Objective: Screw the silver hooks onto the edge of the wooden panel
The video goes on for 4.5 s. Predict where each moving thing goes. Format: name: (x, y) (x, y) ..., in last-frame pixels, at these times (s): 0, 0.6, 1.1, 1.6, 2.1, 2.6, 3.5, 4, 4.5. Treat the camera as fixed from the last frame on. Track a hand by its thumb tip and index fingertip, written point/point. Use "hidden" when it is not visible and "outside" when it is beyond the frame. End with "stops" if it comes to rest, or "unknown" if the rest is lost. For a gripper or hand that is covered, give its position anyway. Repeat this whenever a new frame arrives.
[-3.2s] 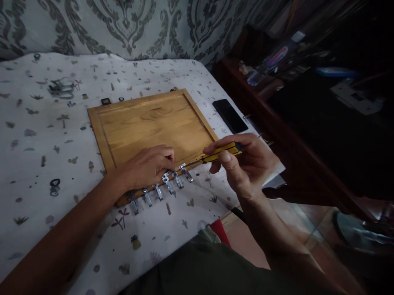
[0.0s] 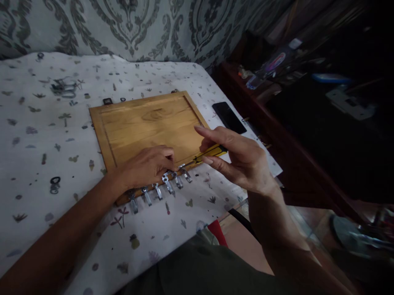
yellow and black screwdriver: (203, 157) (210, 157) (207, 157) (205, 160) (204, 158) (202, 160) (212, 159) (209, 158) (206, 161)
right hand: (203, 162)/(195, 128) (210, 156)/(214, 125) (207, 157)/(207, 128) (200, 167)/(197, 134) (201, 155)/(198, 136) (200, 165)/(193, 143) (216, 156)/(216, 136) (211, 157)/(208, 139) (211, 167)/(201, 145)

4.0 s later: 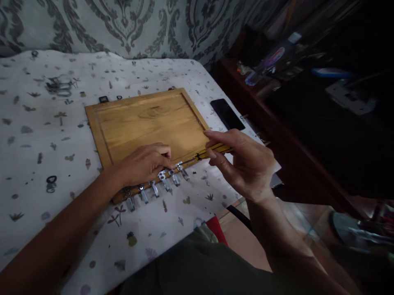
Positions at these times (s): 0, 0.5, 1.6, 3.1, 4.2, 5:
yellow and black screwdriver: (204, 154) (200, 157) (222, 147) (200, 159) (212, 153) (204, 156)
right hand: (206, 154)/(201, 135) (205, 163)/(194, 140) (231, 143)/(233, 122) (203, 167)/(201, 151) (216, 154)/(219, 136) (205, 159)/(209, 141)

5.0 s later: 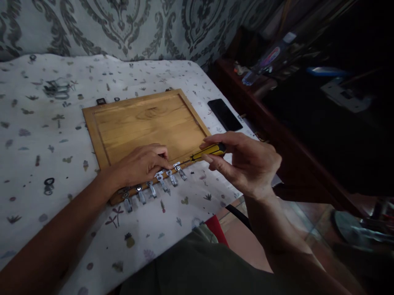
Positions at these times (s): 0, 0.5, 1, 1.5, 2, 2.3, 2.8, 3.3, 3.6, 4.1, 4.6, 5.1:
yellow and black screwdriver: (199, 156) (196, 158) (211, 152) (214, 159) (213, 161) (226, 164) (222, 169) (207, 177) (205, 177) stops
left hand: (164, 164)/(172, 172) (165, 165)/(173, 173) (164, 164)/(172, 172) (165, 164)/(173, 170) (163, 161)/(174, 168) (163, 157)/(172, 159) (128, 173)/(139, 160) (110, 182)/(120, 170) (112, 183)/(122, 173) (154, 195)/(146, 173) (178, 187)/(163, 174) (174, 184)/(164, 175)
right hand: (200, 159)/(203, 141) (194, 161)/(196, 153) (214, 152)/(221, 139) (216, 160)/(223, 147) (217, 162)/(222, 148) (234, 154)/(237, 142) (209, 166)/(206, 168) (188, 180)/(191, 177) (186, 179)/(190, 179) (186, 179)/(188, 180) stops

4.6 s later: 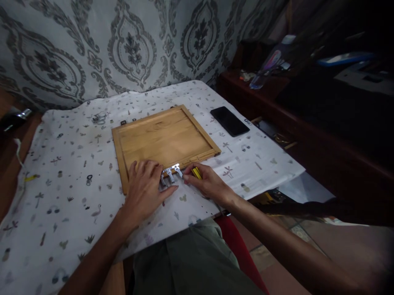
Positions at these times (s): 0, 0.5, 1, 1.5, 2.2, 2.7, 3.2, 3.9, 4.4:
left hand: (176, 184)/(164, 172) (173, 182)/(165, 174) (173, 180)/(166, 176) (173, 181)/(165, 175) (142, 171)/(138, 166) (135, 170)/(135, 166) (134, 171)/(134, 168) (134, 171)/(133, 168) (123, 169)/(126, 166)

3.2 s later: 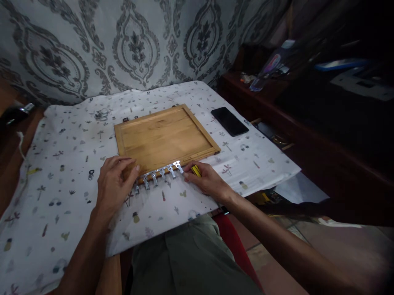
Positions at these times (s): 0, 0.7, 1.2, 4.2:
yellow and black screwdriver: (197, 172) (197, 173) (197, 170) (219, 129)
left hand: (137, 165)/(136, 163) (136, 166)/(136, 163) (126, 163)/(129, 161) (97, 120)/(97, 123)
right hand: (183, 175)/(185, 173) (183, 176)/(185, 176) (183, 171)/(184, 168) (213, 128)/(212, 122)

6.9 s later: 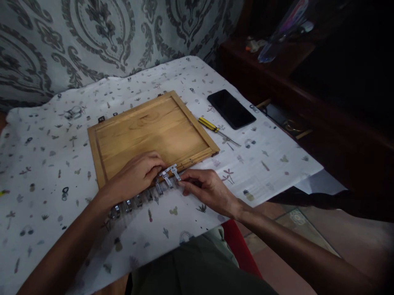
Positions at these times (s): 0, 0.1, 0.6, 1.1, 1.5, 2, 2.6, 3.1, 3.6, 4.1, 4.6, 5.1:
left hand: (160, 167)/(167, 174) (161, 168)/(168, 174) (171, 168)/(168, 177) (177, 178)/(171, 175) (176, 179)/(170, 177) (176, 176)/(173, 176) (175, 178)/(173, 174) (175, 179)/(173, 176) (176, 180)/(172, 178) (176, 180)/(171, 179) stops

